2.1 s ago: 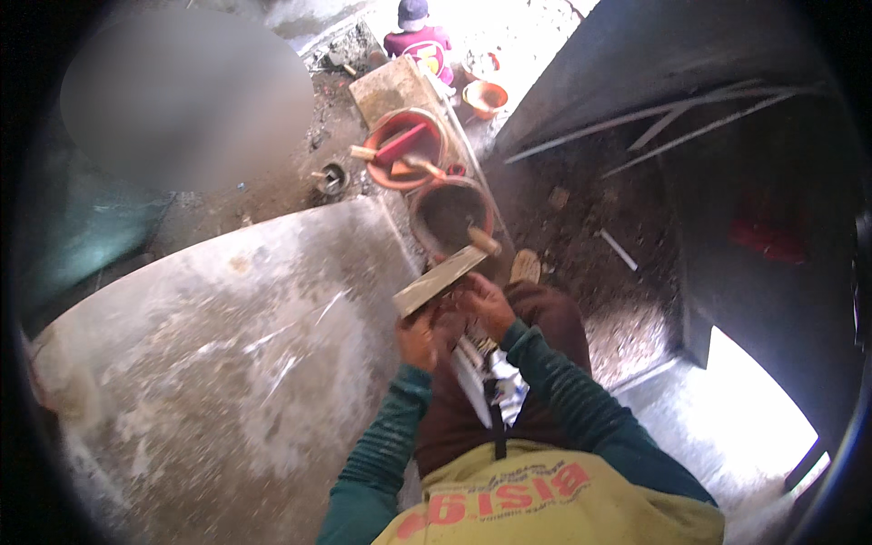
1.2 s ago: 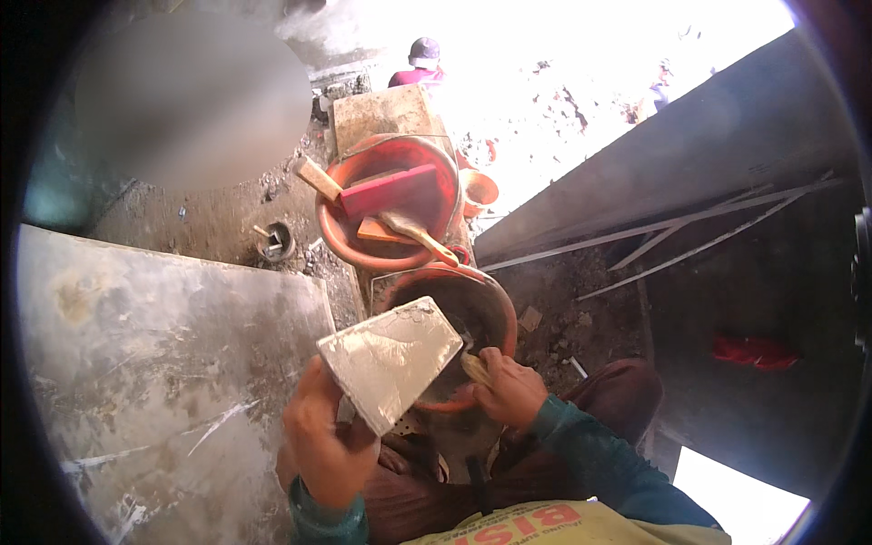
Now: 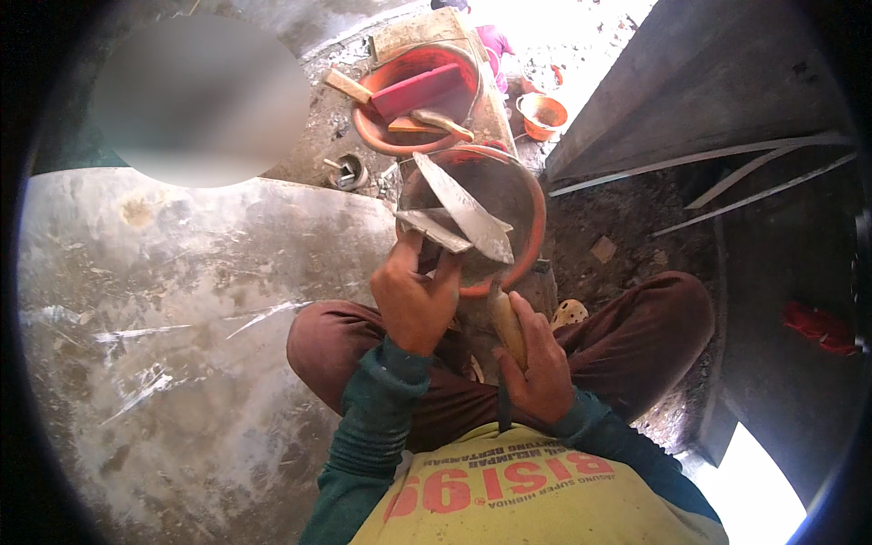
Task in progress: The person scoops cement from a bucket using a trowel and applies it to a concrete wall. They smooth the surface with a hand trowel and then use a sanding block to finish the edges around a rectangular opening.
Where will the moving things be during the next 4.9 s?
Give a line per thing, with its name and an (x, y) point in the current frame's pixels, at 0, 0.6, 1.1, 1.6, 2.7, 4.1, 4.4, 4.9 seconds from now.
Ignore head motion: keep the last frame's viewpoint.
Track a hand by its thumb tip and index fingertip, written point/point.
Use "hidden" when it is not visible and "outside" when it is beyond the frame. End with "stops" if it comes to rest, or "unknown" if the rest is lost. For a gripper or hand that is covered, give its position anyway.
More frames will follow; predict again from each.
rectangular metal finishing trowel: (433, 230) (412, 208) (415, 223) (419, 218) (419, 234) (396, 214) (414, 216) (409, 222)
pointed trowel with wooden handle: (492, 259) (570, 305) (486, 311) (525, 285) (506, 256) (499, 337) (507, 291) (514, 269)
left hand: (455, 250)/(437, 230) (417, 232)/(397, 208) (419, 245)/(402, 222) (418, 239)/(406, 224) (421, 252)/(406, 236) (394, 242)/(378, 220) (413, 236)/(395, 222) (411, 240)/(389, 228)
right hand: (502, 353)/(519, 296) (560, 406)/(573, 352) (553, 341)/(504, 360) (537, 383)/(548, 330) (513, 327)/(521, 285) (568, 376)/(525, 381) (528, 374)/(536, 323) (517, 349)/(525, 300)

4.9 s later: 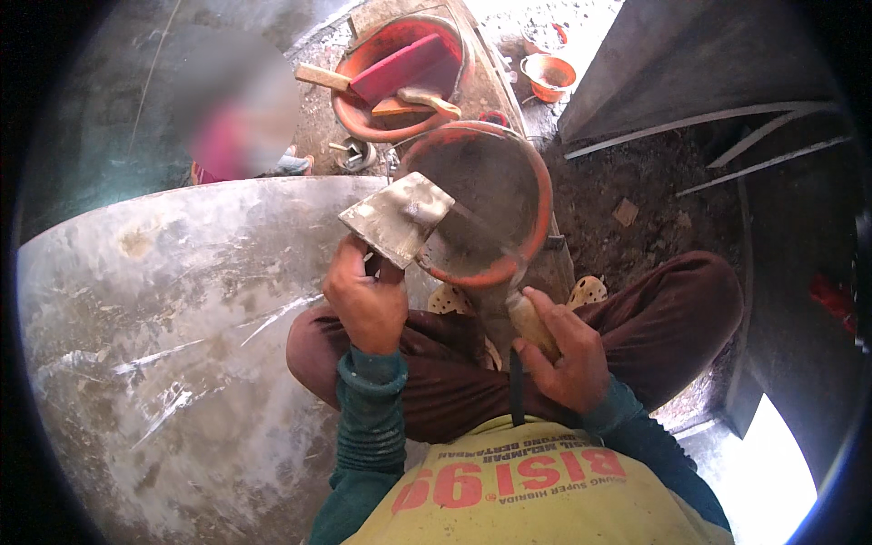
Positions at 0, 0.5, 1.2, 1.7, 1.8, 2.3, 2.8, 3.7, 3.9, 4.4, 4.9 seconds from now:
rectangular metal finishing trowel: (396, 218) (395, 224) (411, 286) (401, 286) (397, 281) (410, 290) (414, 292) (392, 258) (407, 266) (410, 211) (410, 195)
pointed trowel with wooden handle: (514, 263) (540, 224) (504, 248) (517, 256) (536, 248) (515, 255) (523, 244) (537, 302) (516, 270) (521, 216) (514, 207)
left hand: (400, 238)/(377, 227) (382, 250)/(358, 218) (404, 284)/(396, 252) (382, 271)/(401, 251) (376, 270)/(398, 251) (400, 277)/(399, 252) (399, 272)/(411, 250) (388, 260)/(389, 232) (405, 257)/(405, 232) (401, 216)/(371, 177) (401, 176)/(384, 156)
right hand: (525, 345)/(532, 292) (547, 316)/(559, 268) (522, 333)/(531, 283) (529, 340)/(539, 293) (536, 328)/(549, 283) (526, 341)/(534, 293) (526, 331)/(537, 282) (555, 391)/(558, 341) (532, 351)/(536, 300) (555, 281)/(541, 243) (562, 275)/(547, 227)

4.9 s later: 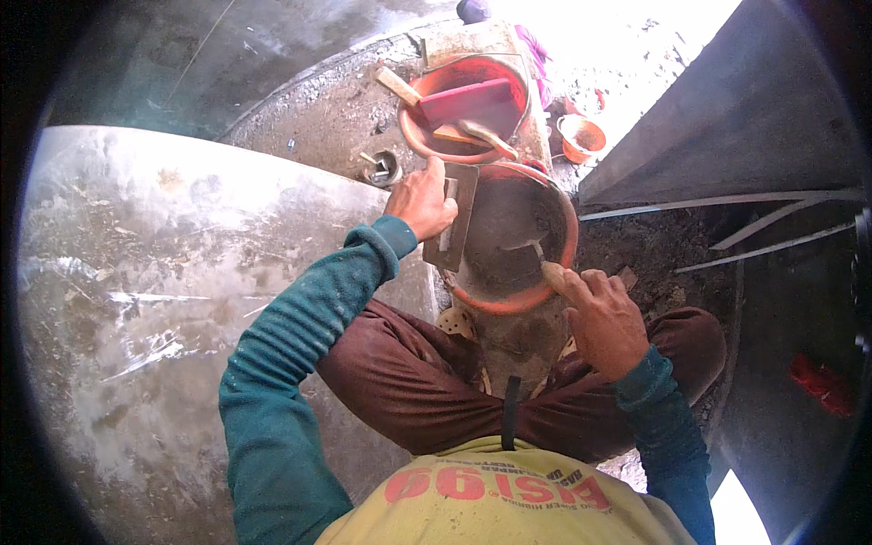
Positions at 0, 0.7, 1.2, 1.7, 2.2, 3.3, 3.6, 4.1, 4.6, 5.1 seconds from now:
rectangular metal finishing trowel: (451, 217) (501, 198) (479, 252) (488, 233) (493, 222) (637, 119) (526, 78) (528, 78) (518, 98) (460, 82)
left hand: (447, 198)/(436, 175) (505, 202)/(524, 178) (488, 231)/(491, 207) (479, 226)/(470, 191) (475, 198)/(462, 189) (504, 274)/(499, 249) (523, 361)/(527, 323) (507, 352)/(511, 317) (504, 350)/(505, 316) (441, 175)/(440, 164)
right hand: (573, 314)/(570, 269) (578, 306)/(587, 266) (588, 296)/(605, 261) (603, 284)/(615, 249) (608, 284)/(617, 252) (666, 127)/(652, 120) (549, 83)/(551, 72) (549, 80)/(544, 69) (528, 78)/(528, 71) (492, 59)/(485, 70)

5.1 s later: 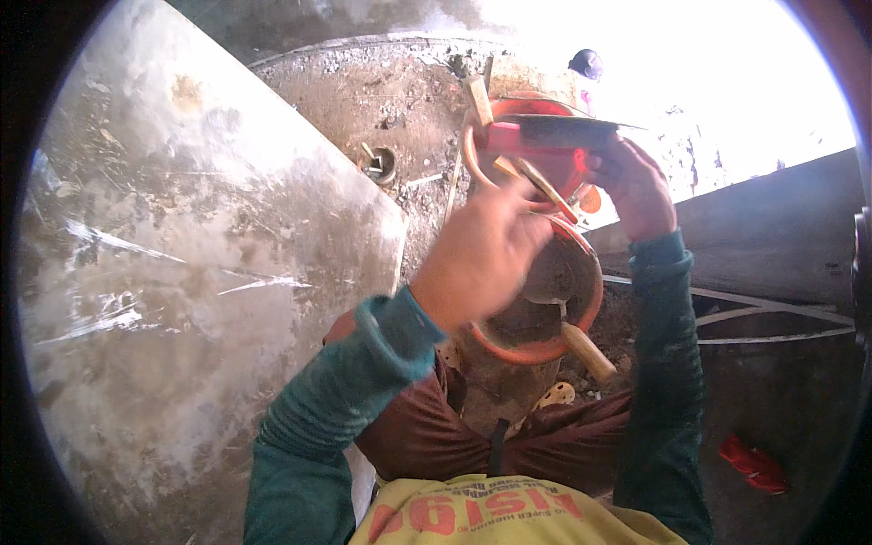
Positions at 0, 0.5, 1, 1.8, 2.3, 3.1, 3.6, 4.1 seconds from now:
rectangular metal finishing trowel: (565, 132) (387, 154) (335, 275) (308, 309) (306, 317) (326, 331) (320, 344) (331, 360)
paintbrush with orange-tipped handle: (546, 188) (542, 185) (556, 157) (366, 289) (369, 298) (371, 307) (343, 328) (344, 326)
left hand: (545, 227)/(535, 210) (355, 171)/(346, 150) (332, 289)/(319, 278) (304, 333)/(295, 324) (309, 329)/(297, 330) (318, 350)/(310, 340) (308, 330)/(317, 326) (316, 338)/(326, 340)
right hand: (610, 130)/(589, 131) (545, 201)/(549, 181) (566, 148)/(563, 146) (363, 290)/(369, 289) (374, 306)/(374, 303) (372, 314)/(372, 305) (365, 340)/(357, 327) (362, 346)/(354, 330)

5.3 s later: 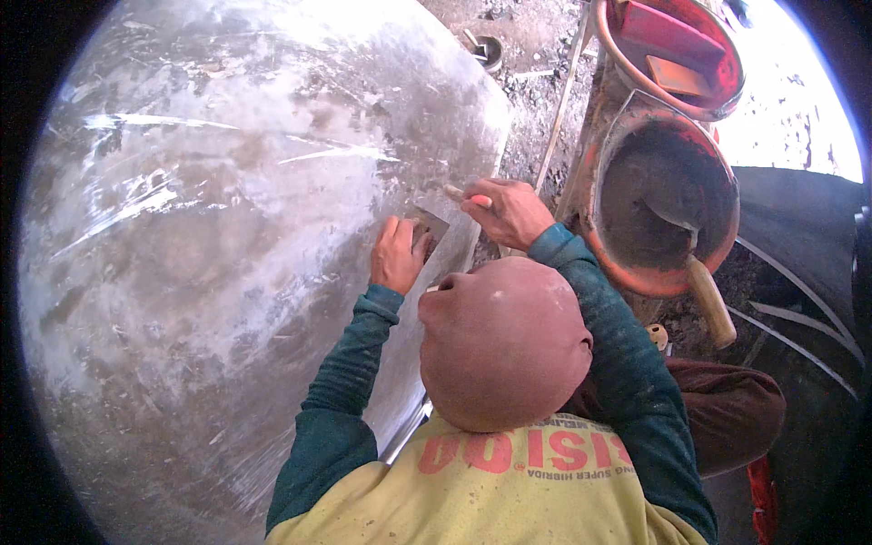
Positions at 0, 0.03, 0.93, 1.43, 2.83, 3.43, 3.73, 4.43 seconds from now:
rectangular metal finishing trowel: (421, 236) (420, 235) (420, 235) (394, 221) (405, 199) (379, 180) (384, 78) (634, 10)
paintbrush with orange-tipped handle: (467, 198) (470, 197) (471, 214) (476, 209) (437, 198) (473, 179) (669, 55) (681, 54)
left hand: (425, 238)/(414, 226) (425, 237)/(414, 225) (425, 237)/(416, 227) (400, 220)/(383, 215) (388, 217)/(376, 204) (358, 199)/(341, 193) (359, 104)/(332, 92) (638, 7)/outside
right hand: (463, 203)/(468, 197) (465, 201)/(469, 195) (469, 220)/(469, 213) (484, 213)/(482, 205) (462, 213)/(458, 200) (467, 180)/(471, 170) (676, 60)/(671, 57) (699, 64)/(695, 57)

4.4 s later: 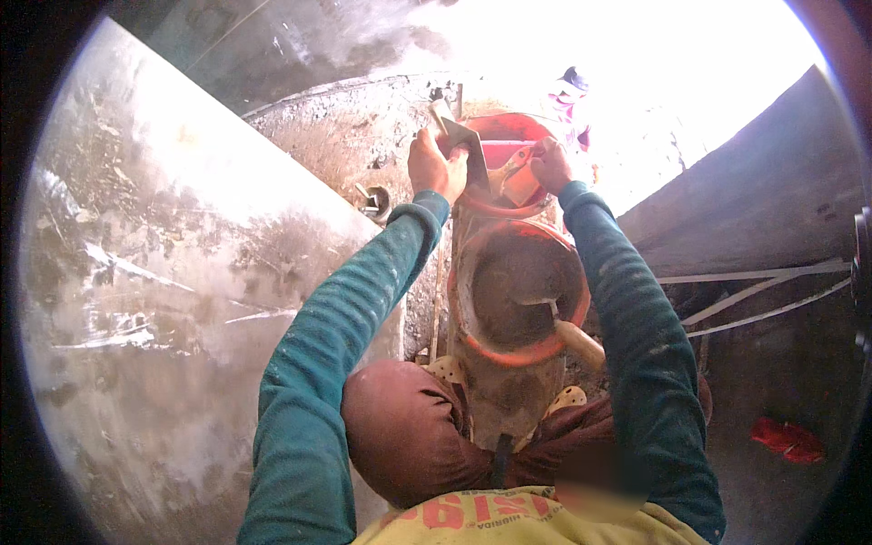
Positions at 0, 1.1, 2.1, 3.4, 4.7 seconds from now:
orange sanding block: (523, 185) (559, 142) (659, 173) hidden hidden
left hand: (465, 146)/(440, 135) (511, 153)/(504, 122) (589, 160)/(594, 141) unknown
right hand: (532, 163)/(528, 158) (543, 137)/(555, 137) (648, 172)/(631, 140) unknown

